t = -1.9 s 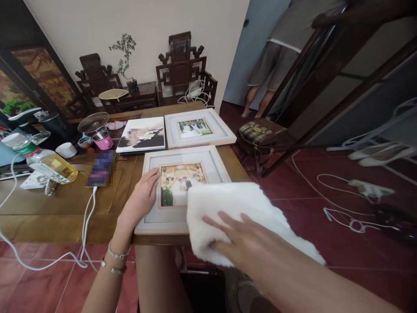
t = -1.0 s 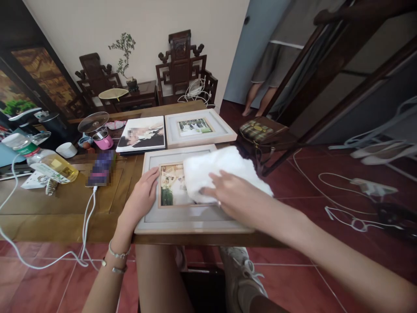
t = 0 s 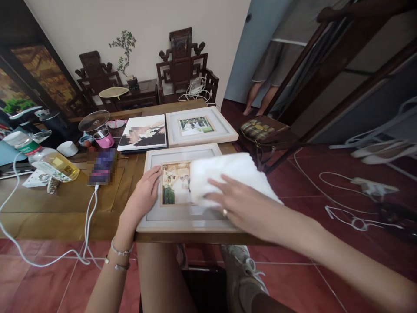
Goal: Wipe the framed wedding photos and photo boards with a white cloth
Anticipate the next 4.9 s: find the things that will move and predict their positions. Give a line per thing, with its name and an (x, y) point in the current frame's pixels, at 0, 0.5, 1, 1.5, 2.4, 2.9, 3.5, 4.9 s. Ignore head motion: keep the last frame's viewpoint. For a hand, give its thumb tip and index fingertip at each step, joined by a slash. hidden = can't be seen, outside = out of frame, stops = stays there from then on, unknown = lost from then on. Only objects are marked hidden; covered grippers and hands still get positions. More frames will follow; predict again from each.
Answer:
white cloth: (228, 180) (221, 169) (219, 191) (210, 168) (202, 190) (199, 164) (200, 176) (183, 164)
left hand: (159, 180)/(164, 172) (160, 180)/(165, 172) (159, 180)/(165, 171) (160, 180)/(166, 172) (159, 180)/(165, 172) (159, 181)/(165, 172) (159, 180)/(165, 172) (152, 175)/(155, 160)
right hand: (224, 206)/(205, 206) (208, 187)/(192, 180) (211, 220)/(188, 222) (199, 185)/(182, 180) (197, 215)/(175, 213) (191, 185)/(177, 184) (197, 197)/(174, 194) (170, 188)/(161, 184)

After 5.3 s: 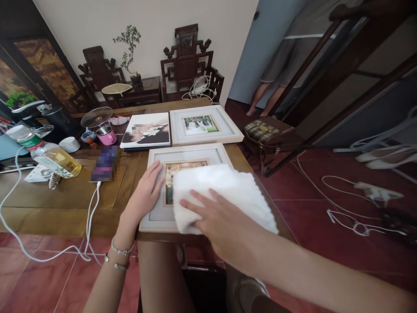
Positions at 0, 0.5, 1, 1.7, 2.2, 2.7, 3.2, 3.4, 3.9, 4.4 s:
white cloth: (220, 198) (231, 172) (195, 151) (252, 211) (219, 142) (243, 235) (215, 144) (222, 167) (211, 191) (177, 149)
left hand: (163, 178)/(165, 165) (164, 180)/(168, 170) (154, 184)/(168, 171) stops
right hand: (211, 236)/(191, 231) (221, 170)/(202, 165) (198, 164)/(178, 161) (269, 241)/(227, 238) (221, 158)/(200, 151) (244, 273)/(203, 257) (215, 163)/(194, 155) (222, 192)/(194, 186) (211, 219)/(182, 211) (174, 167)/(158, 163)

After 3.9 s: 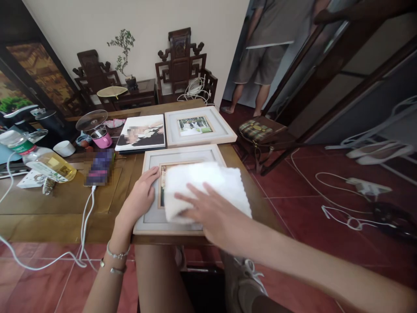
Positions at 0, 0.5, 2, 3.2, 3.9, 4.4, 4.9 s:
white cloth: (205, 192) (172, 151) (216, 150) (259, 218) (208, 224) (158, 157) (174, 148)
right hand: (206, 219)/(177, 213) (169, 169)/(153, 165) (222, 166)/(200, 158) (242, 257)/(222, 252) (181, 260)/(178, 250) (165, 168)/(153, 174) (174, 164)/(165, 167)

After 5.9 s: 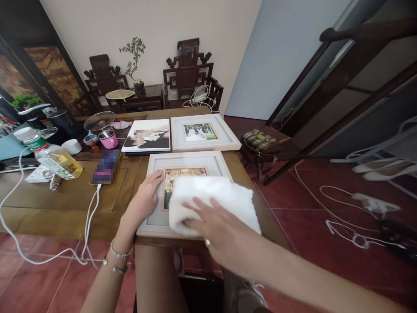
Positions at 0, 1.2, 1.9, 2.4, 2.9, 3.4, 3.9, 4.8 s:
white cloth: (212, 205) (194, 162) (204, 221) (210, 155) (214, 238) (219, 162) (223, 154) (232, 194)
left hand: (153, 188)/(167, 176) (158, 183)/(167, 171) stops
right hand: (212, 236)/(182, 223) (193, 183)/(171, 177) (206, 255)/(176, 250) (216, 169)/(189, 168) (207, 273)/(192, 273) (221, 182)/(198, 180) (239, 170)/(208, 168) (237, 223)/(202, 210)

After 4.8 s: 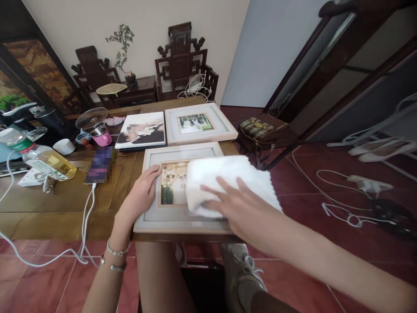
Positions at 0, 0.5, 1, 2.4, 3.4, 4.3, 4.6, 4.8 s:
white cloth: (228, 185) (220, 173) (225, 178) (177, 150) hidden (218, 143) (209, 150) (218, 173)
right hand: (234, 214)/(199, 203) (224, 195)/(199, 186) (229, 202)/(200, 188) (172, 164)/(155, 164) unknown

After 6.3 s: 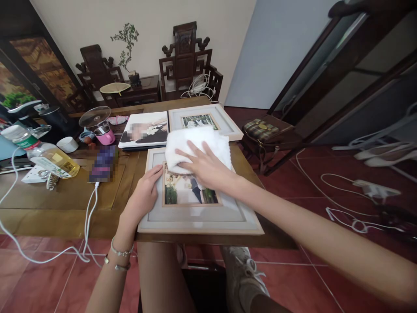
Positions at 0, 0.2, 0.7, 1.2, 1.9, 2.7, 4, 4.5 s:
white cloth: (197, 150) (198, 158) (199, 175) (193, 196) (257, 198) (196, 148) (224, 146) (173, 148)
left hand: (153, 183)/(167, 169) (153, 183)/(165, 169) (157, 178)/(164, 165) (157, 174)/(157, 158) (152, 184)/(167, 169) stops
right hand: (202, 172)/(178, 167) (200, 180)/(174, 177) (199, 201)/(171, 192) (187, 227)/(165, 218) (267, 226)/(236, 224) (192, 163)/(180, 161) (220, 161)/(200, 156) (167, 163)/(155, 164)

